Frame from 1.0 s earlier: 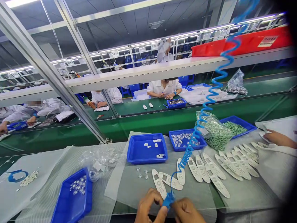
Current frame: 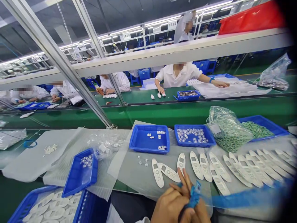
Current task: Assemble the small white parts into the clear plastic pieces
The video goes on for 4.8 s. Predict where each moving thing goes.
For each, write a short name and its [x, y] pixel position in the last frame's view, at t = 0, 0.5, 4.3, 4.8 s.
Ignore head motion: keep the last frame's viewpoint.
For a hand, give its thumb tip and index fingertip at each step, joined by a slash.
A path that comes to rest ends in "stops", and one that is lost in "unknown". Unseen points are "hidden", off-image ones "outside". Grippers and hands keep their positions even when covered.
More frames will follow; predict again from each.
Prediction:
left hand: [193, 214]/[192, 210] [186, 216]/outside outside/[167, 217] outside

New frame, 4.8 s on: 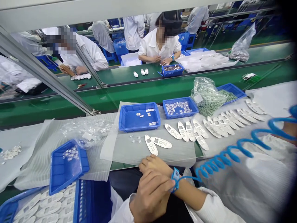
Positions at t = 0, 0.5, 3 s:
left hand: [168, 186]/[177, 185] [162, 175]/[168, 174] [48, 188]/[53, 182]
right hand: [141, 165]/[145, 169] [151, 163]/[150, 164] [147, 149]/[149, 140]

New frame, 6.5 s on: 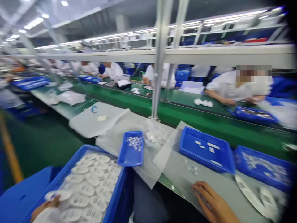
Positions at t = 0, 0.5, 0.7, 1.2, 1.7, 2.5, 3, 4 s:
white oval plastic casing: [247, 193] [247, 193] [251, 194] [249, 193] [217, 199] [208, 189] [216, 184] [209, 188]
right hand: [201, 198]/[194, 187] [254, 206]/[248, 195] [264, 205]/[259, 195] [264, 203]/[255, 197] [237, 209]/[228, 200] [223, 199]/[210, 189] [229, 191]/[218, 185] [222, 204]/[218, 186]

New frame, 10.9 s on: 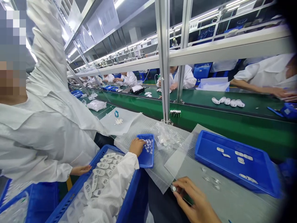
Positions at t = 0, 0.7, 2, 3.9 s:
small round white button: [174, 188] [159, 171] hidden hidden
left hand: [144, 145]/[146, 143] [144, 144]/[145, 144] [137, 144]/[141, 141] unknown
right hand: [176, 191]/[171, 185] [162, 174]/[158, 171] [151, 158]/[147, 153] unknown

